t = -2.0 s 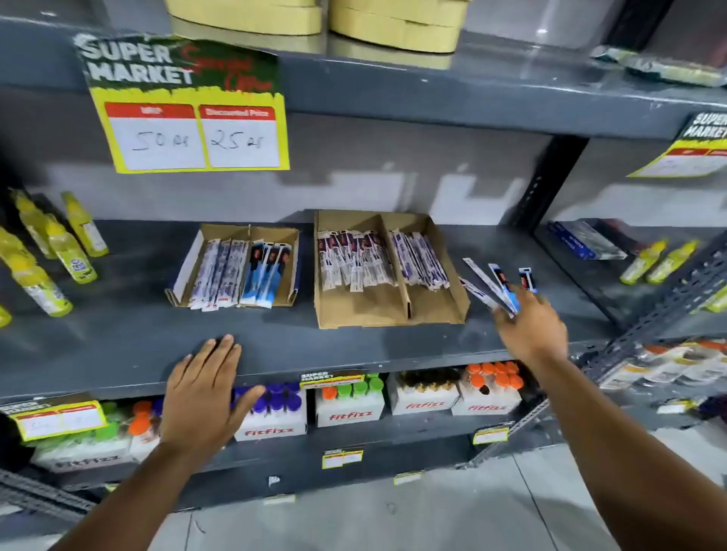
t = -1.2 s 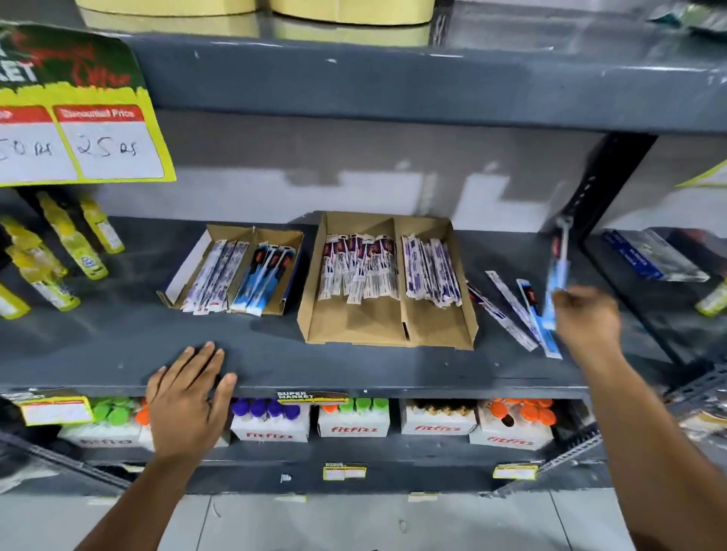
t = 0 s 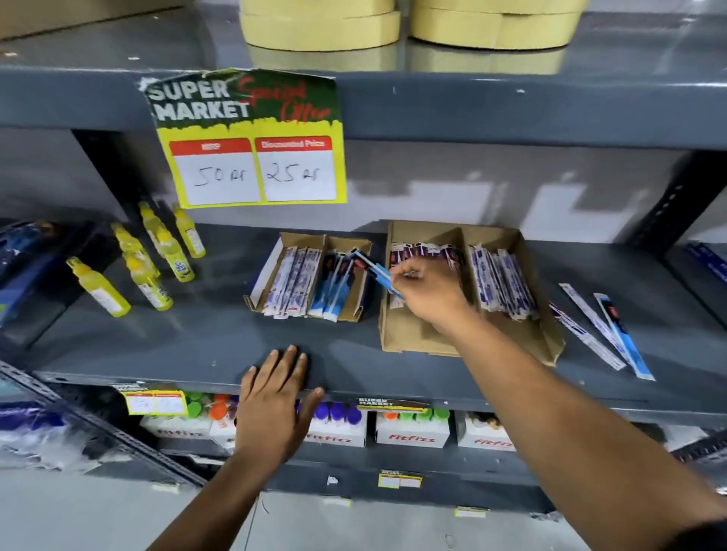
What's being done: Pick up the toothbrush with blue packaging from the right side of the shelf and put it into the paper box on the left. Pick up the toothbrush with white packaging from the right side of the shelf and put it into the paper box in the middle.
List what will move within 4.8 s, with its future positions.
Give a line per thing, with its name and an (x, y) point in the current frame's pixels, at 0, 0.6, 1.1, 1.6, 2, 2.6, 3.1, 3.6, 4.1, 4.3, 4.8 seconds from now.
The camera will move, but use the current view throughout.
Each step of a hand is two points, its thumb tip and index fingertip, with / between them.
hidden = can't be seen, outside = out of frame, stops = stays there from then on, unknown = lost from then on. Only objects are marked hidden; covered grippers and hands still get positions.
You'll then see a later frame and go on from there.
toothbrush in blue packaging: (381, 274) (343, 277) (340, 277) (342, 279) (342, 279) hidden hidden hidden hidden hidden hidden
toothbrush in white packaging with dark red top: (587, 336) (587, 336) (587, 336) (587, 336) (587, 336) (587, 336) (572, 322) (492, 263) (448, 287) (437, 276) (415, 272)
left hand: (318, 384)/(302, 363) (315, 399)/(306, 364) (312, 400)/(305, 368) (313, 399)/(307, 368) (315, 400)/(308, 369) (318, 400)/(303, 367) (321, 398)/(301, 365) (324, 397)/(303, 367) (325, 392)/(305, 369) (323, 393)/(305, 367) (320, 403)/(306, 371)
right hand: (397, 277)/(386, 278) (351, 293)/(351, 289) (349, 299)/(351, 287) (317, 331)/(324, 315) (328, 333)/(332, 320) (600, 332)/(599, 330) (599, 344)/(606, 354) (517, 300)/(515, 289) (462, 308)/(464, 296) (439, 286)/(435, 279) (417, 292)/(415, 279)

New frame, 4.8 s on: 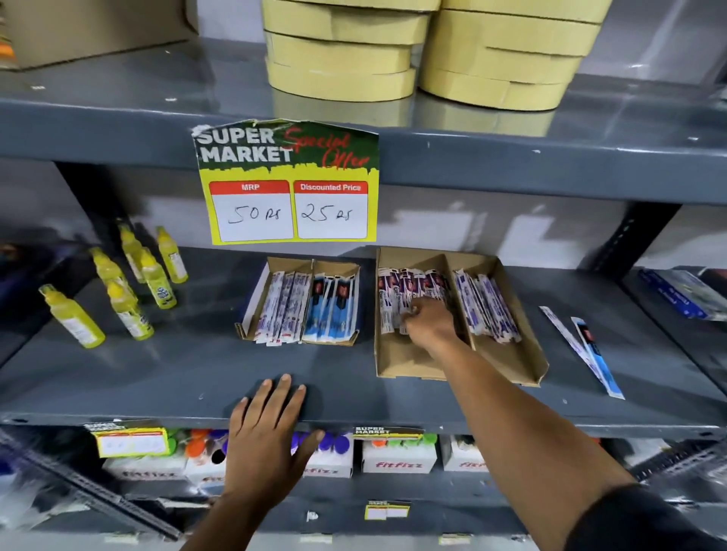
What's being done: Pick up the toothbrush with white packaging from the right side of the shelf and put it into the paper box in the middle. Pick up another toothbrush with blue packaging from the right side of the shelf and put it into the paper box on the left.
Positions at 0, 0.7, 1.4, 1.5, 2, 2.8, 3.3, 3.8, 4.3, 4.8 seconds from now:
toothbrush in blue packaging: (598, 357) (597, 351) (627, 350) (612, 320) (461, 338) (340, 296) (335, 308) (335, 305) hidden hidden
left hand: (318, 435)/(300, 401) (329, 422)/(295, 402) (328, 424)/(296, 403) (329, 423)/(296, 404) (327, 422)/(299, 402) (299, 442)/(289, 397) (304, 450)/(293, 398) (300, 452)/(291, 399) (318, 450)/(292, 405) (318, 441)/(288, 402)
right hand: (409, 318)/(406, 305) (602, 373)/(613, 381) (635, 367)/(635, 370) (623, 343)/(617, 343) (523, 346)/(496, 348) (356, 303)/(352, 299) (327, 322)/(341, 304) (331, 327)/(338, 308) (564, 347)/(568, 345) (626, 373)/(614, 375)

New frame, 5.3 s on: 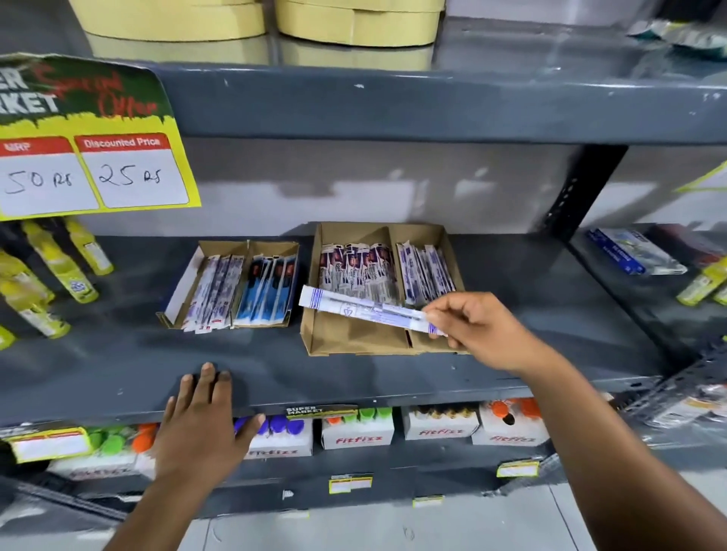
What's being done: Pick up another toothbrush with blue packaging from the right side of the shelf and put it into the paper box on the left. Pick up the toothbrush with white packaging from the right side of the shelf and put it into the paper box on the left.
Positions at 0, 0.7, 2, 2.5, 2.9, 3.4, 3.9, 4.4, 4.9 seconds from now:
toothbrush in white packaging with blue print: (373, 311) (371, 318) hidden (199, 293) (203, 293) hidden hidden hidden hidden
left hand: (261, 414)/(224, 373) (260, 419)/(223, 383) (258, 424)/(223, 364) (241, 448)/(218, 363) (241, 445)/(216, 366) (241, 445)/(217, 366) (249, 450)/(219, 369) stops
right hand: (429, 317)/(422, 323) (424, 313)/(419, 312) (256, 270)/(232, 262) (216, 304)/(212, 299) (220, 312)/(203, 302) (306, 346)/(320, 310) (328, 340)/(333, 310) (346, 310)/(347, 311) (361, 306)/(357, 302)

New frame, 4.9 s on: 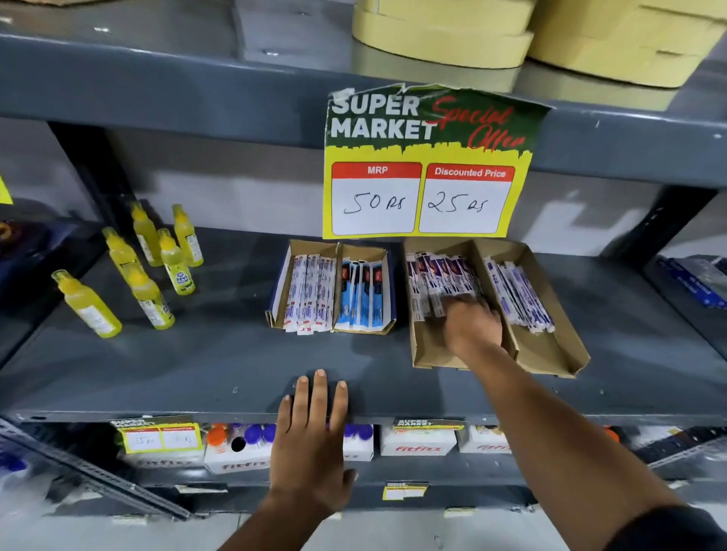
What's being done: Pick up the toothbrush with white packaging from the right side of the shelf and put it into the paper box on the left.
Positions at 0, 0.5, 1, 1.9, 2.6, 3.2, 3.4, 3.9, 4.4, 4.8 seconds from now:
left hand: (362, 456)/(342, 369) (357, 519)/(332, 413) (357, 514)/(334, 409) (356, 509)/(333, 406) (355, 511)/(332, 406) (354, 513)/(334, 406) (354, 512)/(335, 405) (353, 513)/(333, 406) (357, 500)/(334, 401) (357, 512)/(334, 407)
right hand: (459, 320)/(450, 315) (430, 306)/(460, 298) (412, 307)/(416, 297) (418, 308)/(418, 298) (412, 317)/(409, 301) (418, 305)/(419, 305) (430, 301)/(427, 298) (426, 310)/(422, 306) (412, 310)/(408, 288) (423, 314)/(425, 300)

